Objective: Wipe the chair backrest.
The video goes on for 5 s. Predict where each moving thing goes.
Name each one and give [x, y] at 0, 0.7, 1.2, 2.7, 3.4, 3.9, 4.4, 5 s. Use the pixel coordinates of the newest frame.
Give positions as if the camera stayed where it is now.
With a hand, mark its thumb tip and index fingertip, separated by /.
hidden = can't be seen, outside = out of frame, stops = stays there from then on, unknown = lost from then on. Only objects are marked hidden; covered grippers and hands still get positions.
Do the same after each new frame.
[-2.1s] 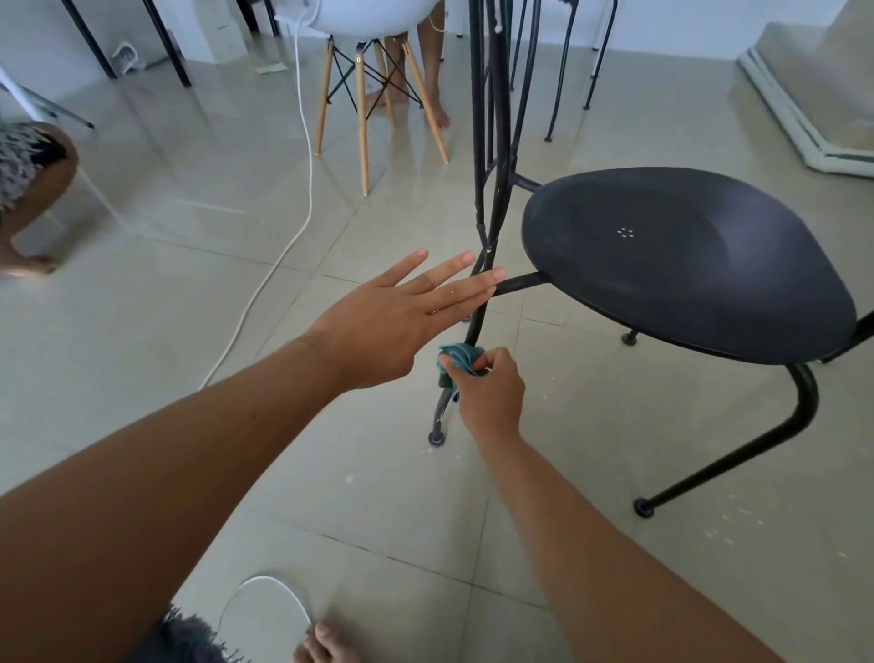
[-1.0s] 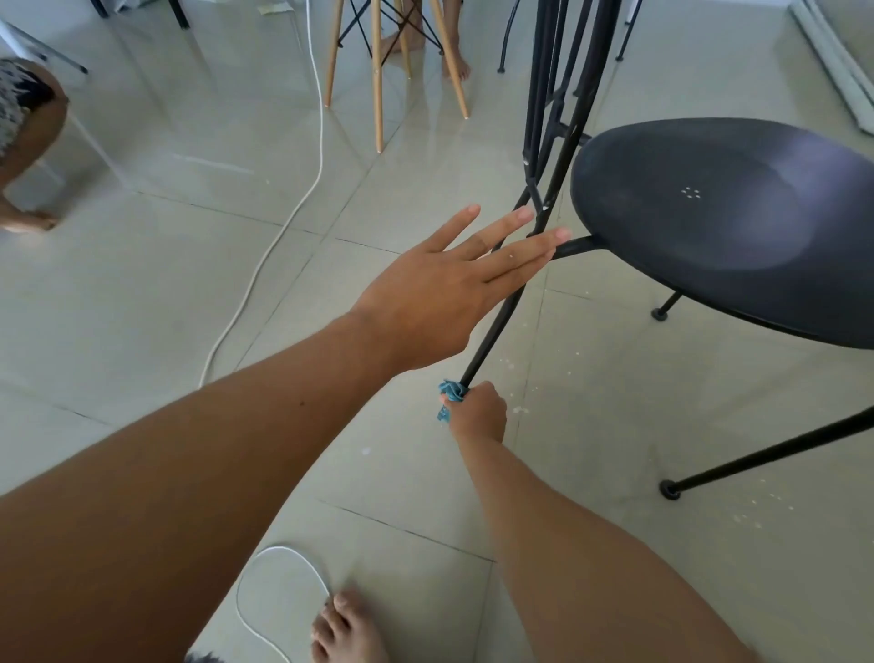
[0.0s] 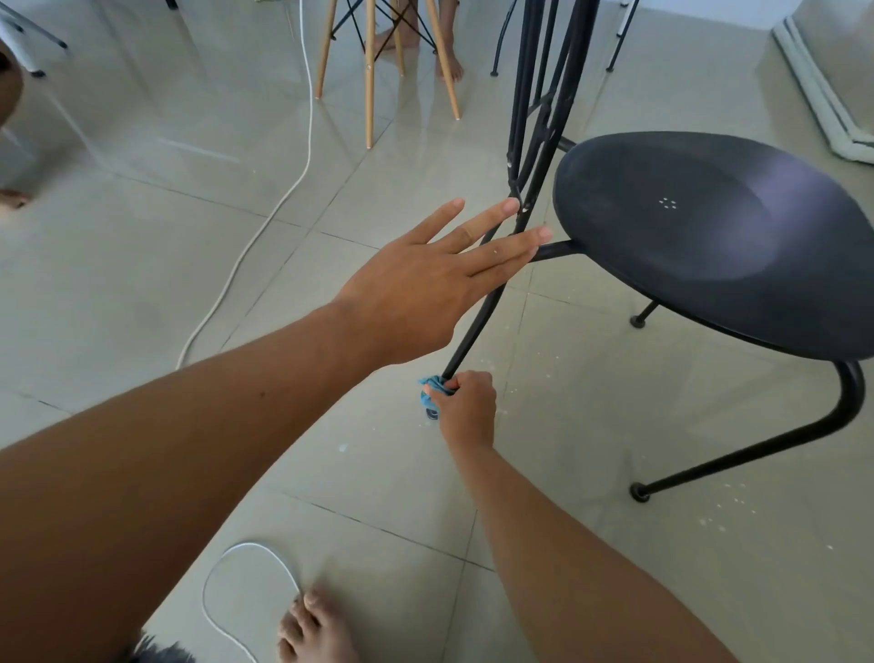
teal cleaning cloth: [433, 395] [474, 336] [655, 216] hidden hidden hidden hidden hidden
left hand: [435, 287]/[531, 245] [424, 302]/[523, 245] [474, 285]/[533, 182] [563, 210]/[548, 38] [652, 125]/outside unknown
right hand: [433, 389]/[446, 392] [478, 318]/[496, 325] [647, 233]/[688, 161] unknown

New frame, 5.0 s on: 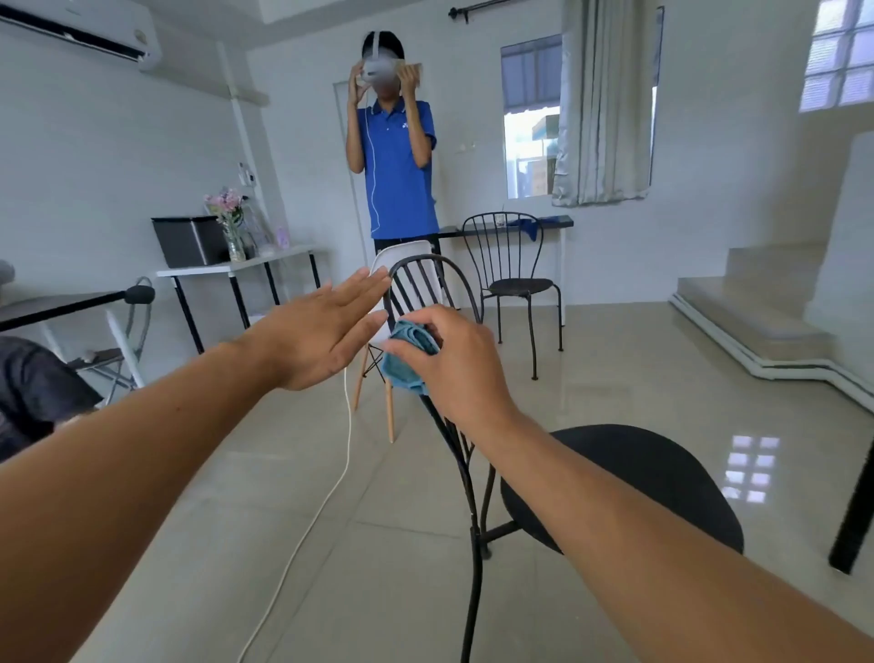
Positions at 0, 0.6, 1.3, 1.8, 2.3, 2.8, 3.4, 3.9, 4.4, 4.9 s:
teal cleaning cloth: [408, 357] [478, 396] [433, 380] [465, 459] [422, 340] [468, 477] [421, 296] [463, 444] [440, 345] [465, 449]
left hand: [381, 317]/[389, 273] [412, 319]/[406, 259] [420, 315]/[407, 255] [436, 323]/[408, 251] [444, 320]/[407, 253] [426, 309]/[405, 259] [410, 295]/[398, 248] [410, 295]/[399, 254] [406, 293]/[389, 261] [405, 293]/[392, 257]
right hand: [389, 342]/[408, 319] [479, 383]/[477, 364] [425, 384]/[433, 370] [453, 467]/[461, 456] [411, 329]/[413, 331] [460, 482]/[464, 470] [414, 292]/[416, 299] [456, 447]/[460, 441] [429, 341]/[433, 339] [458, 449]/[463, 444]

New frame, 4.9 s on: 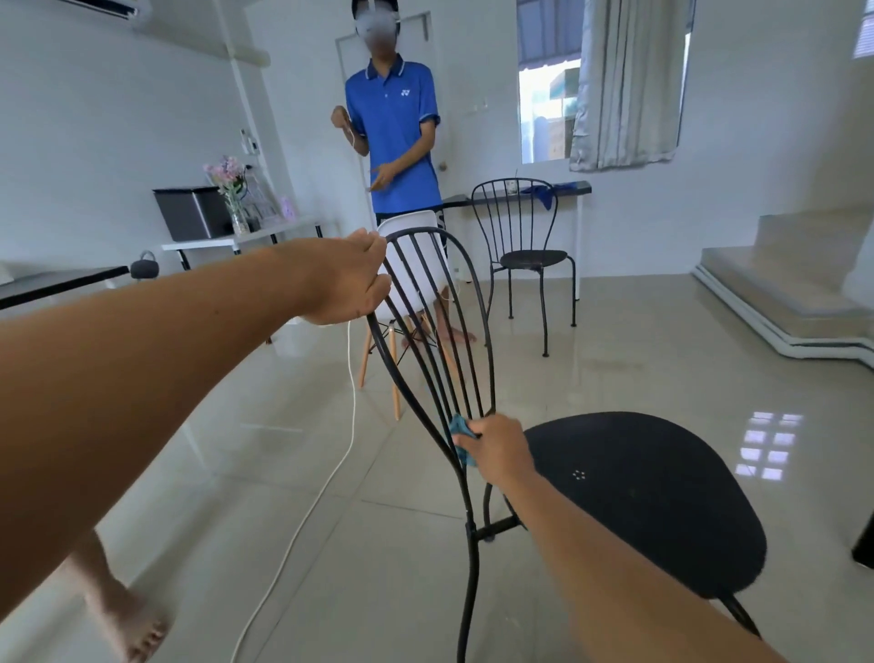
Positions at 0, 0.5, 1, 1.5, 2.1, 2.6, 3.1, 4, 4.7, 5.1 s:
teal cleaning cloth: [463, 437] [462, 301] [423, 299] [465, 420] [446, 291] [453, 341] [480, 385] [477, 452] [463, 544] [452, 506]
left hand: [388, 272]/[375, 230] [397, 282]/[389, 222] [395, 282]/[382, 228] [396, 281]/[384, 234] [401, 284]/[386, 219] [397, 280]/[384, 214] [396, 276]/[380, 213] [386, 273]/[371, 222] [408, 306]/[377, 231] [406, 306]/[378, 233]
right hand: [455, 439]/[461, 432] [461, 303]/[465, 297] [414, 299]/[423, 302] [457, 422]/[467, 420] [444, 289]/[450, 287] [447, 339]/[456, 344] [475, 382]/[481, 384] [473, 454]/[476, 452] [466, 539]/[480, 543] [450, 495]/[471, 512]

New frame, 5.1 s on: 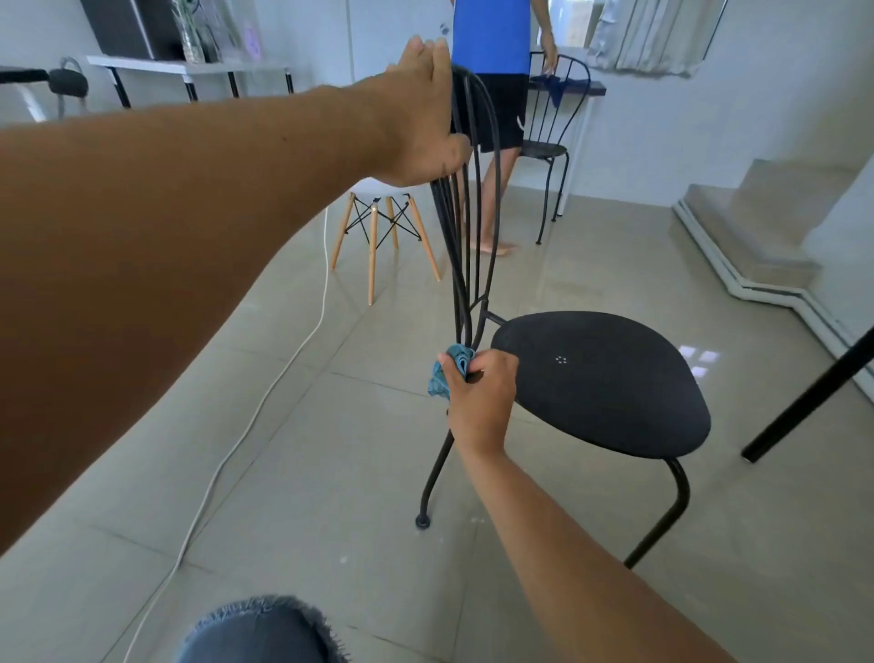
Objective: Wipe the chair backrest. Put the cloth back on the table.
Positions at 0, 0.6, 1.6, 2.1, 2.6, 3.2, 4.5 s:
teal cleaning cloth: [451, 370] [451, 379] [467, 395] [516, 386] [581, 410] [582, 353] [605, 371]
left hand: [457, 141]/[435, 41] [449, 139]/[416, 71] [455, 142]/[430, 43] [460, 129]/[440, 41] [531, 208]/[543, 128] [527, 389]/[520, 367] [609, 367]/[591, 359]
right hand: [450, 361]/[469, 378] [452, 365]/[469, 385] [461, 395]/[482, 390] [512, 393]/[526, 378] [571, 427]/[568, 394] [574, 366]/[566, 341] [633, 351]/[616, 352]

